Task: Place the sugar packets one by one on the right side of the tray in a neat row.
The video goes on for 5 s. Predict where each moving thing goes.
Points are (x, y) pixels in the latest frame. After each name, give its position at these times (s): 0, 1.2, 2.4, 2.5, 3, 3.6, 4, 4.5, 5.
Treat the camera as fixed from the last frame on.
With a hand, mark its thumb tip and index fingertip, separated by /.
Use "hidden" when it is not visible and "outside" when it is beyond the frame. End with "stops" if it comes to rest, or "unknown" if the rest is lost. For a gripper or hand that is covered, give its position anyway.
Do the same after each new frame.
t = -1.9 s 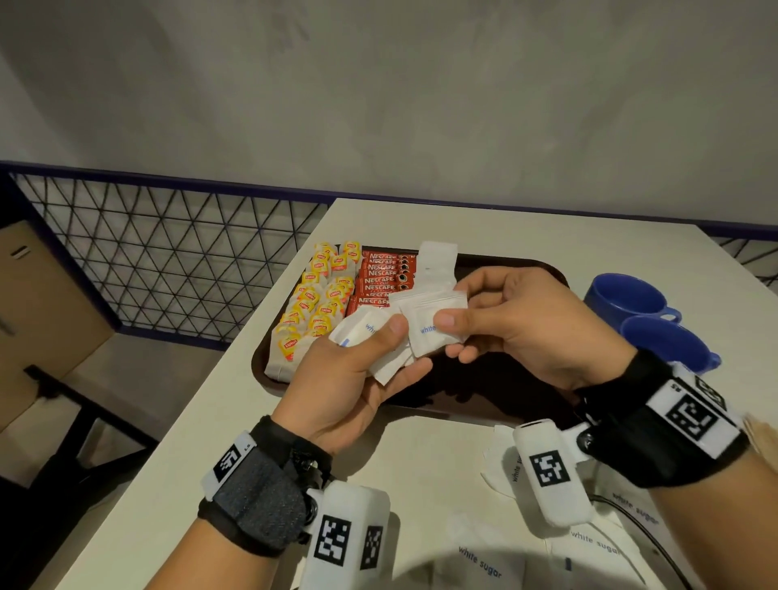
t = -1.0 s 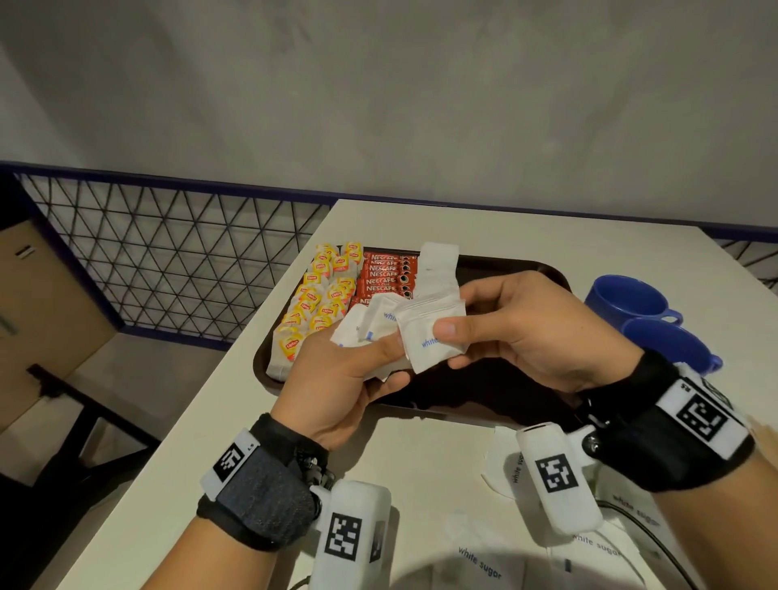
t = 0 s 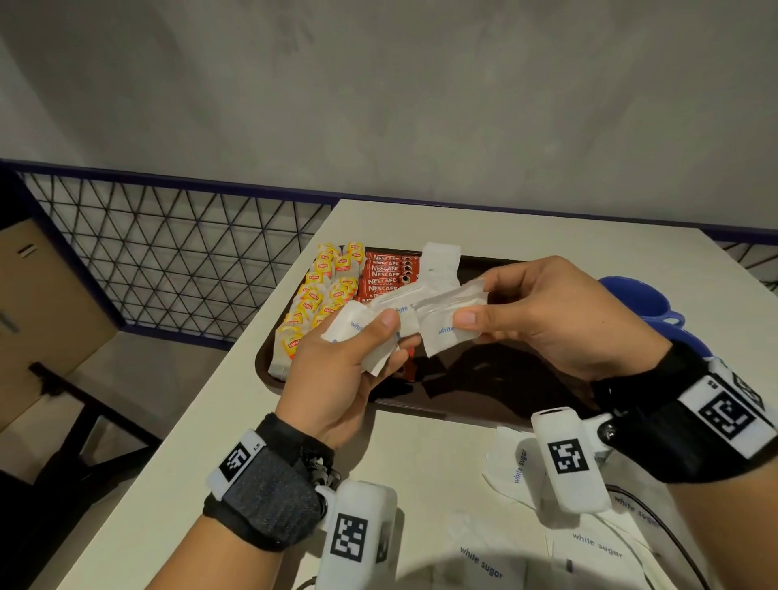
white sugar packet: (450, 319) (445, 329) (436, 354) stops
left hand: (392, 315)/(392, 299) (365, 295)/(375, 294) (369, 298)/(380, 298) (369, 299)/(380, 297) (367, 298)/(378, 297) (366, 333)/(375, 307) (370, 347)/(376, 310) stops
right hand: (468, 318)/(453, 303) (452, 334)/(455, 321) (466, 348)/(467, 347) (470, 340)/(467, 343) (474, 326)/(460, 333) (475, 309)/(470, 316) (475, 288)/(468, 293) (476, 296)/(465, 306) (478, 281)/(467, 286)

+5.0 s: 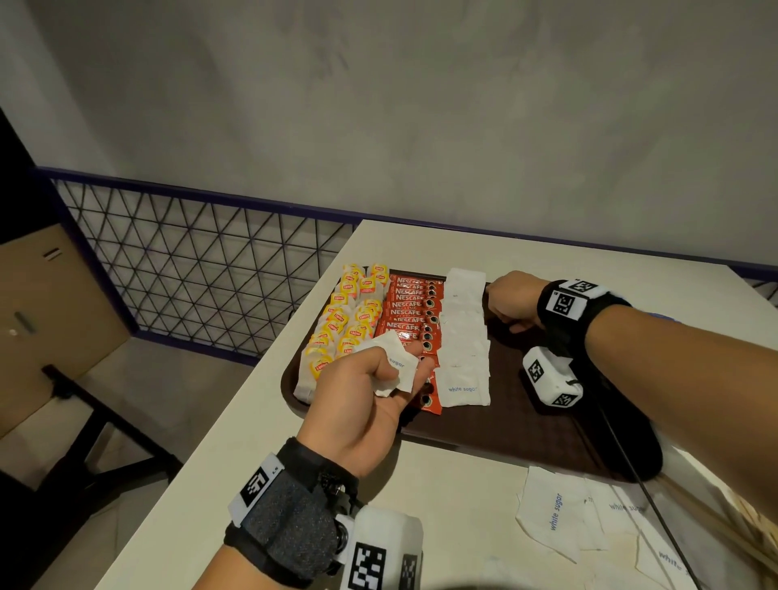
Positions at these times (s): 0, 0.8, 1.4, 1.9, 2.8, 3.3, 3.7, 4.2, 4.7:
small stack of white sugar packets: (389, 361) (420, 368) (417, 357) (406, 367) (382, 348) (387, 349) (420, 360) (391, 342) (389, 341)
white sugar packet: hidden (453, 349) (483, 361) (471, 377) (480, 405) (468, 412) (474, 419) (474, 419) hidden
white sugar packet: hidden hidden hidden hidden hidden hidden (445, 353) (496, 367) (475, 414)
left hand: (399, 378)/(408, 336) (451, 375)/(461, 339) (436, 374)/(451, 340) (431, 350)/(436, 334) (400, 338)/(401, 321) (395, 371)/(407, 334) (437, 381)/(453, 344) (401, 338)/(406, 326) (399, 337)/(402, 321)
right hand: (505, 311)/(493, 314) (467, 357)/(463, 338) (511, 360)/(487, 343) (486, 373)/(486, 371) (491, 406)/(499, 408) (482, 415)/(494, 382) (466, 351)/(474, 345) (508, 370)/(508, 363) (477, 421)/(484, 410)

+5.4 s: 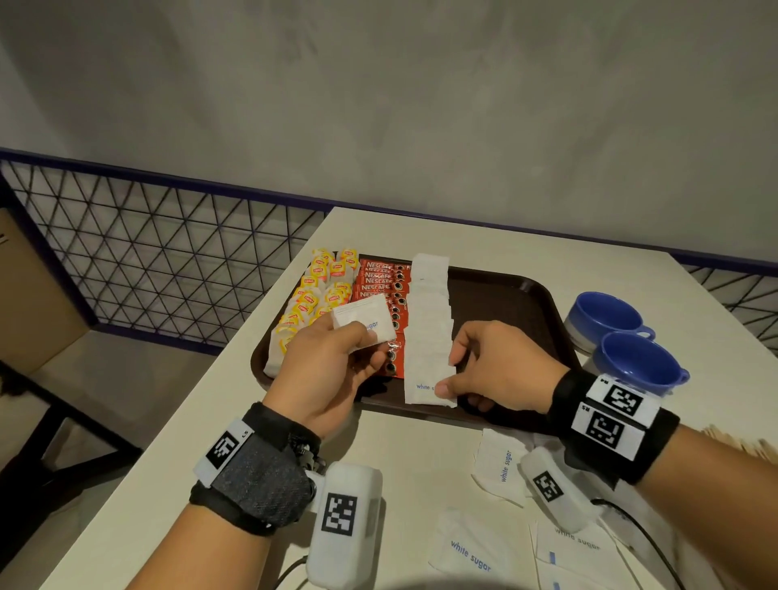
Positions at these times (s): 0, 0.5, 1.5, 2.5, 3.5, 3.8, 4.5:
small stack of white sugar packets: (366, 321) (412, 337) (434, 392) (433, 386) stops
bunch of white sugar packets: (469, 553) (469, 553) (469, 553) (469, 553) (469, 553) (469, 553) (461, 573)
bunch of white sugar packets: (575, 550) (575, 550) (575, 550) (575, 550) (575, 550) (575, 550) (565, 533)
left hand: (373, 336)/(374, 313) (411, 351)/(402, 339) (453, 395)/(444, 388) (563, 565)/(565, 494) (520, 579)/(534, 497) (458, 523)/(501, 469) (474, 540)/(476, 504)
right hand: (436, 391)/(455, 364) (443, 345)/(444, 324) (448, 397)/(439, 390) (606, 511)/(583, 477) (593, 521)/(552, 475) (574, 558)/(559, 500) (568, 535)/(577, 513)

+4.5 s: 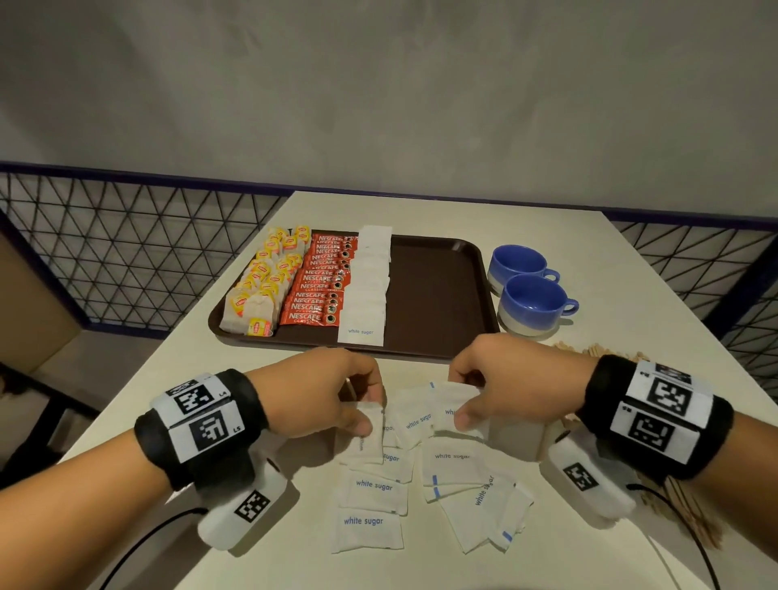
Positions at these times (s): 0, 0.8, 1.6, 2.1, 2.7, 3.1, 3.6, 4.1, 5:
bunch of white sugar packets: (368, 456) (375, 465) (363, 460) (381, 479) (375, 509) (378, 508) (385, 495) (400, 489) (369, 533)
bunch of white sugar packets: (456, 426) (429, 419) (453, 465) (450, 461) (442, 438) (441, 401) (481, 464) (476, 467) (494, 485)
left hand: (375, 430)/(378, 404) (373, 457)/(384, 419) (384, 453)/(379, 438) (396, 487)/(406, 422) (381, 534)/(366, 499) (380, 519)/(361, 485) (407, 515)/(405, 480) (412, 496)/(418, 459) (380, 575)/(387, 494)
right hand: (449, 421)/(460, 407) (420, 430)/(415, 394) (448, 490)/(423, 411) (446, 483)/(440, 423) (439, 470)/(426, 410) (436, 435)/(432, 399) (492, 497)/(457, 429) (487, 490)/(452, 417) (523, 522)/(460, 462)

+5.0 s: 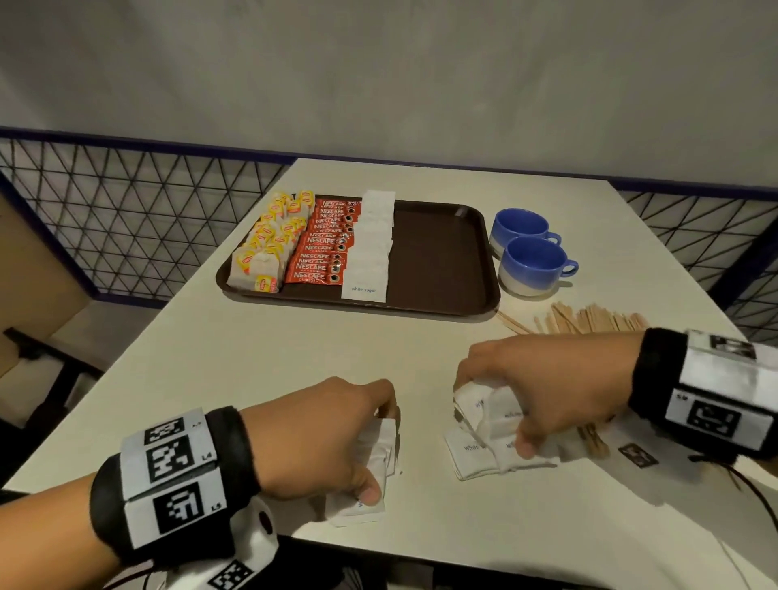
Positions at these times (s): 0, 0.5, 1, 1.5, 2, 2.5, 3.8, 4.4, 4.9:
bunch of white sugar packets: (371, 465) (455, 431) (467, 461) (476, 445) (407, 334) (392, 288) (348, 255) (336, 255) (336, 252)
bunch of white sugar packets: (489, 426) (506, 425) (510, 425) (548, 340) (469, 283) (399, 279) hidden hidden hidden
white sugar packet: hidden hidden hidden hidden hidden hidden (395, 208) (408, 193) (404, 199)
left hand: (380, 497)/(387, 429) (482, 458)/(462, 423) (485, 474)/(469, 421) (480, 477)/(482, 403) (428, 299)/(445, 300) (388, 230)/(427, 247) (356, 242)/(364, 228) (346, 241)/(353, 229) (347, 240)/(354, 226)
right hand: (513, 455)/(457, 403) (514, 454)/(481, 408) (515, 451)/(493, 402) (531, 375)/(532, 332) (449, 306)/(452, 278) (366, 298)/(378, 240) (415, 222)/(410, 208) (418, 185)/(417, 189) (413, 199)/(415, 195)

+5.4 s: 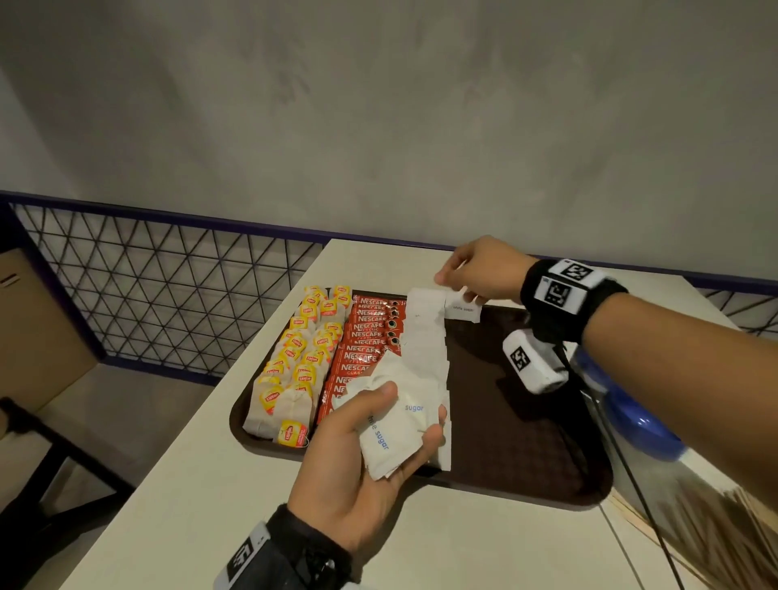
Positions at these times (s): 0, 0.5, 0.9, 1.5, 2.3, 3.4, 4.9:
white sugar packet: hidden (405, 407) (434, 388) (481, 305) (464, 316) hidden hidden
white sugar packet: hidden hidden hidden hidden hidden (442, 375) (461, 329)
left hand: (404, 391)/(416, 367) (376, 365)/(410, 358) (417, 398)/(417, 357) (395, 382)/(398, 362) (383, 375)/(414, 373) (403, 383)/(416, 358) (412, 413)/(414, 362)
right hand: (434, 275)/(448, 283) (405, 418)/(398, 382) (428, 379)/(424, 359) (491, 303)/(487, 301) (461, 314)/(474, 304) (451, 375)/(437, 354) (434, 306)/(438, 309)

